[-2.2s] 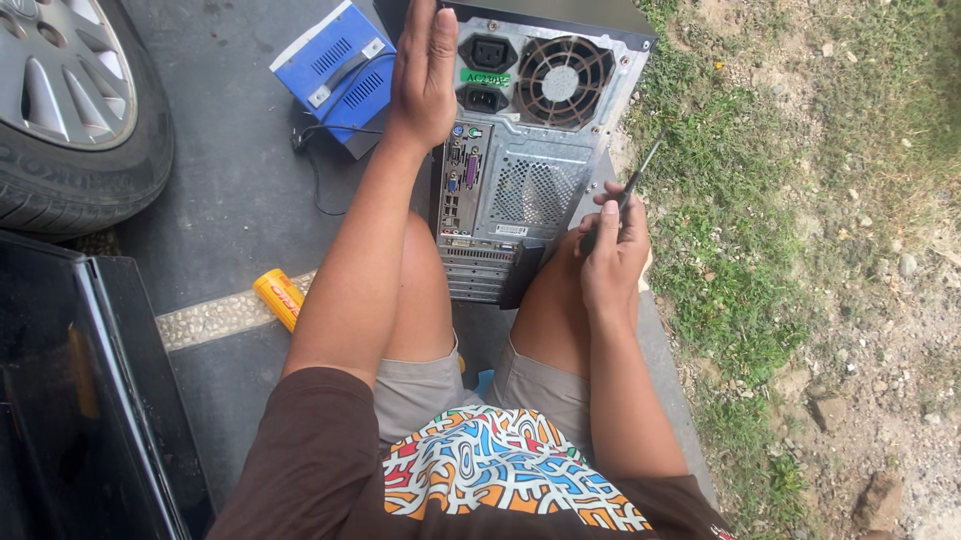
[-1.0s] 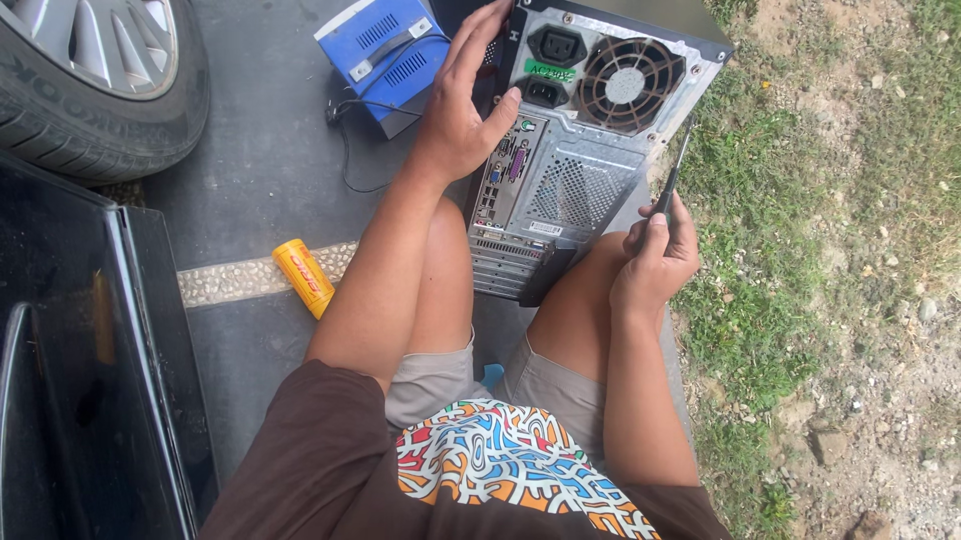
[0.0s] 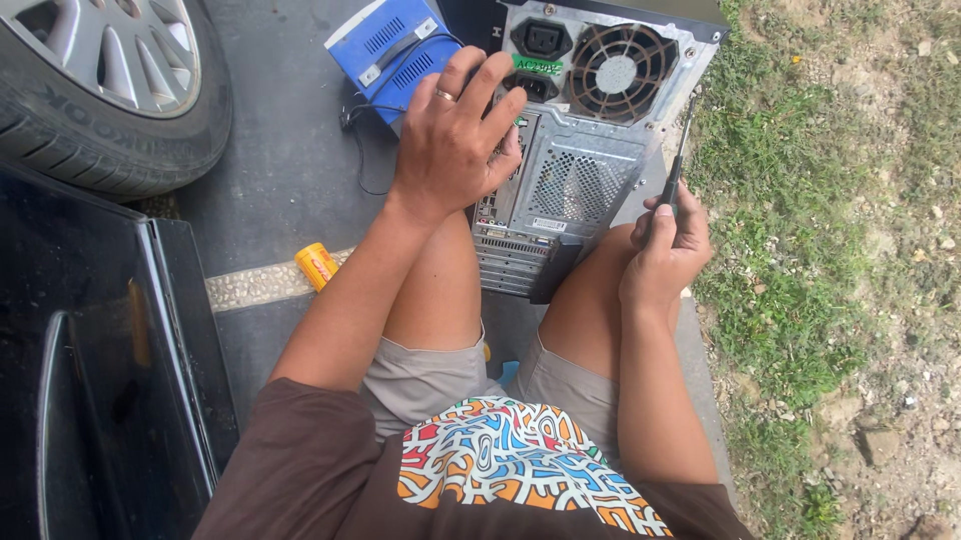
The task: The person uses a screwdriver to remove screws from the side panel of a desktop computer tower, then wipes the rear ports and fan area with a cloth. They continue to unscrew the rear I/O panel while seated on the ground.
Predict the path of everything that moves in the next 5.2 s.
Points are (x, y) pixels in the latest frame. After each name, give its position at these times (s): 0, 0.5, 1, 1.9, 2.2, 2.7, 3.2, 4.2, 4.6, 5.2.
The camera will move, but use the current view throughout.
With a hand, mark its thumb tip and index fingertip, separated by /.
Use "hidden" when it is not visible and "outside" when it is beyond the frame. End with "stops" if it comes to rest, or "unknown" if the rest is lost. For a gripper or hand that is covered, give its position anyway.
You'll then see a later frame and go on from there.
black-handled screwdriver: (673, 179) (671, 175) (738, 212) (689, 301) hidden hidden hidden hidden hidden hidden
beige cloth: (691, 264) (691, 264) (691, 264) (691, 264) (685, 252) (643, 163) (428, 110) (363, 114) hidden outside
left hand: (505, 132)/(517, 94) (506, 102)/(510, 94) (495, 158)/(485, 154) (544, 176)/(475, 109) (493, 151)/(477, 110) (485, 144)/(484, 120) (485, 149)/(479, 123) (487, 142)/(482, 119) (494, 148)/(491, 123) (499, 149)/(496, 124)
right hand: (664, 209)/(673, 182) (664, 204)/(673, 179) (733, 235)/(734, 220) (671, 306)/(681, 308) (653, 283)/(663, 265) (705, 191)/(739, 191) (528, 142)/(522, 110) (548, 188)/(549, 155) (583, 185)/(587, 150) (578, 172)/(584, 135)

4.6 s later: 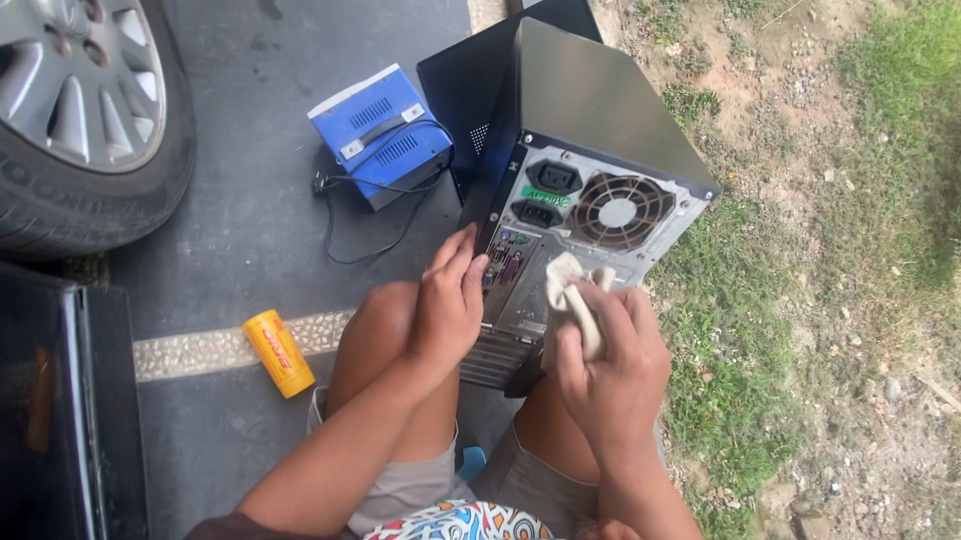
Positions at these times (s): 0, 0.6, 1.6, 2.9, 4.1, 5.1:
beige cloth: (572, 294) (577, 246) (580, 210) (578, 239) (553, 286) (559, 362)
right hand: (574, 322)/(579, 289) (568, 306)/(576, 272) (552, 235)/(547, 188) (541, 241)/(564, 192) (533, 299)/(530, 258) (548, 366)/(539, 334)

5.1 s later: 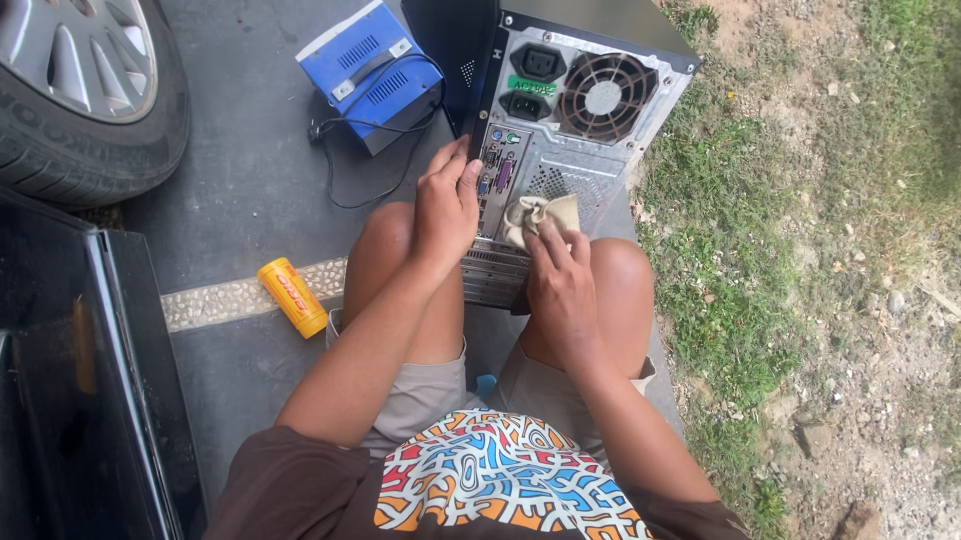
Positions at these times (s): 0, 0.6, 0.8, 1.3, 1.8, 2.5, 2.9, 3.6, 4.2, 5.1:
beige cloth: (539, 219) (529, 194) (520, 221) (489, 283) (502, 272) (510, 269) (506, 276) (491, 290) (508, 230) (494, 183)
right hand: (541, 261)/(530, 227) (523, 235)/(519, 204) (521, 268)/(509, 230) (484, 314)/(485, 303) (498, 291)/(501, 286) (506, 295)/(510, 285) (514, 299)/(521, 282) (503, 298)/(502, 264) (495, 263)/(499, 251) (497, 224)/(496, 192)

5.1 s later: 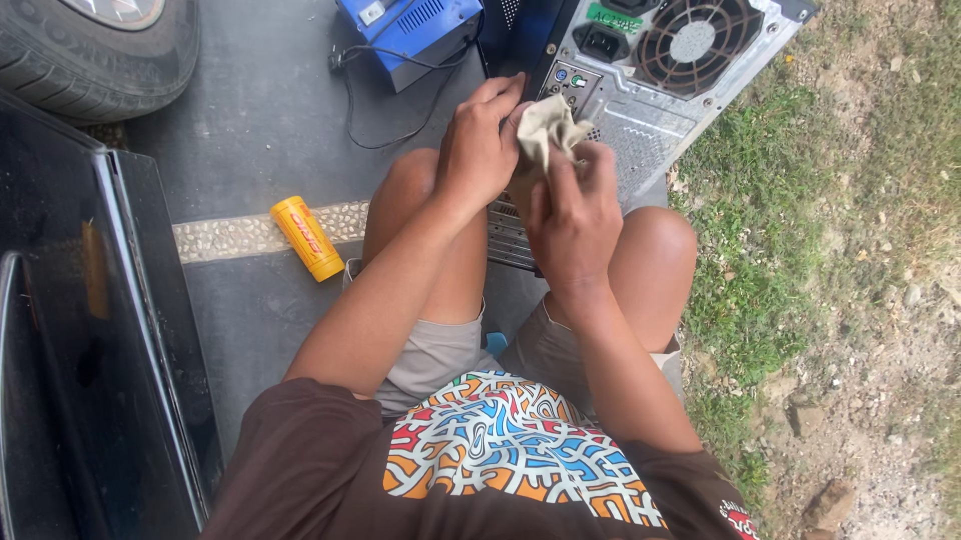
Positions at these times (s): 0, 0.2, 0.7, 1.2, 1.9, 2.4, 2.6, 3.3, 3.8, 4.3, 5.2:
black-handled screwdriver: hidden hidden hidden hidden hidden hidden hidden hidden hidden (810, 238) (588, 139)
beige cloth: (550, 132) (556, 58) (548, 127) (563, 91) (738, 76) (788, 216) (727, 225) hidden hidden hidden hidden
left hand: (521, 108)/(524, 76) (520, 106)/(524, 91) (518, 116)/(525, 77) (518, 113)/(528, 89) (536, 115)/(528, 86) (539, 115)/(535, 89) (551, 114)/(550, 93) (549, 110)/(543, 79) (558, 103)/(550, 73) (561, 101)/(551, 82) (563, 79)/(566, 46)
right hand: (546, 179)/(551, 143) (559, 117)/(572, 70) (549, 173)/(554, 139) (545, 135)/(575, 93) (738, 117)/(838, 78) (780, 228)/(810, 217) (727, 235)/(738, 229) (677, 302)/(687, 315) (680, 311)/(675, 322) (813, 265)/(804, 245) (588, 158)/(604, 141)

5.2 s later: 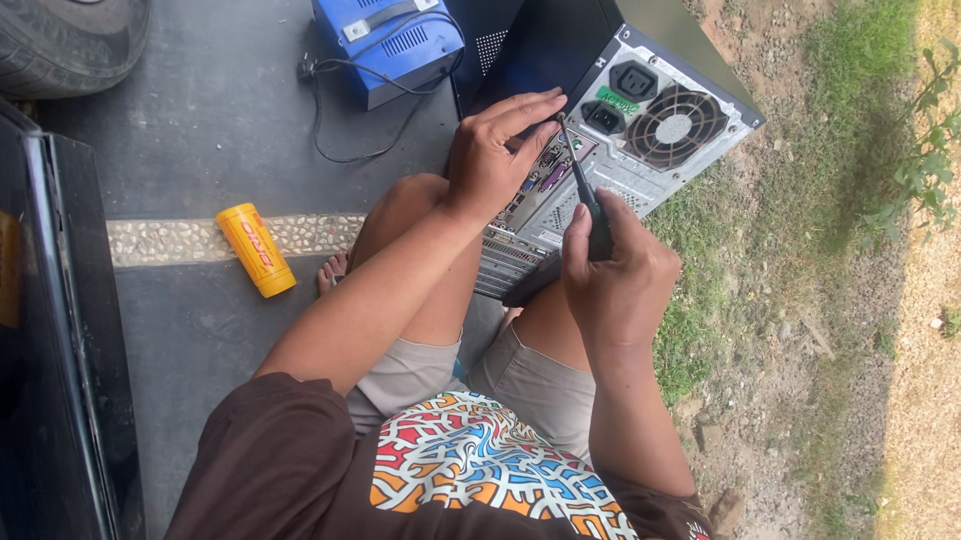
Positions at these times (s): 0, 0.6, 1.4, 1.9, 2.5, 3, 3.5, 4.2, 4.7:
black-handled screwdriver: (584, 186) (583, 164) (570, 163) (582, 156) (579, 159) (588, 164) (591, 162) (570, 168) (570, 165)
right hand: (584, 204)/(598, 190) (577, 173)/(598, 205) (561, 192)/(565, 184) (575, 180)/(593, 176) (574, 185)/(587, 172) (597, 169)/(616, 182) (593, 178)/(617, 187) (557, 205)/(564, 183) (546, 201)/(591, 170)

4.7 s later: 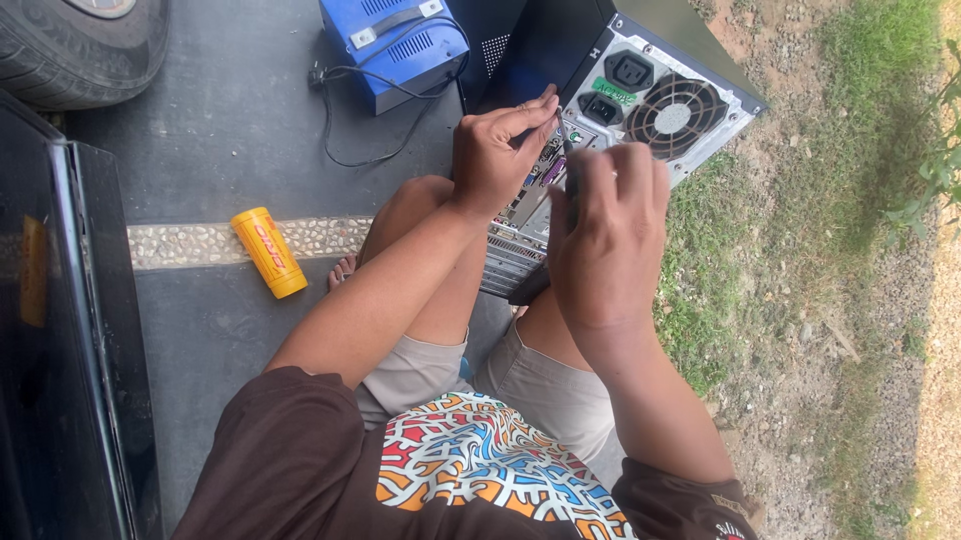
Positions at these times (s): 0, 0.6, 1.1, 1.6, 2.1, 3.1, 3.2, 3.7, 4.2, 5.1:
black-handled screwdriver: (569, 154) (579, 157) (576, 155) (575, 153) (577, 153) (654, 252) (655, 257) (657, 268) (691, 243) (628, 227)
small silver screw: (559, 110) (560, 108) (560, 112) (560, 111) (563, 109) (609, 200) (619, 210) (621, 225) hidden hidden
left hand: (555, 116)/(557, 100) (554, 116)/(556, 100) (555, 115)/(558, 98) (556, 115)/(556, 102) (560, 115)/(558, 99) (603, 201)/(608, 197) (609, 207)/(615, 203) (615, 225)/(613, 234) (571, 142)/(564, 124) (567, 131)/(558, 112)
right hand: (546, 190)/(589, 159) (574, 177)/(603, 177) (571, 181)/(585, 168) (565, 194)/(587, 171) (578, 192)/(583, 175) (614, 235)/(614, 230) (610, 235)/(611, 227) (626, 235)/(633, 224) (671, 228)/(674, 230) (613, 224)/(623, 226)

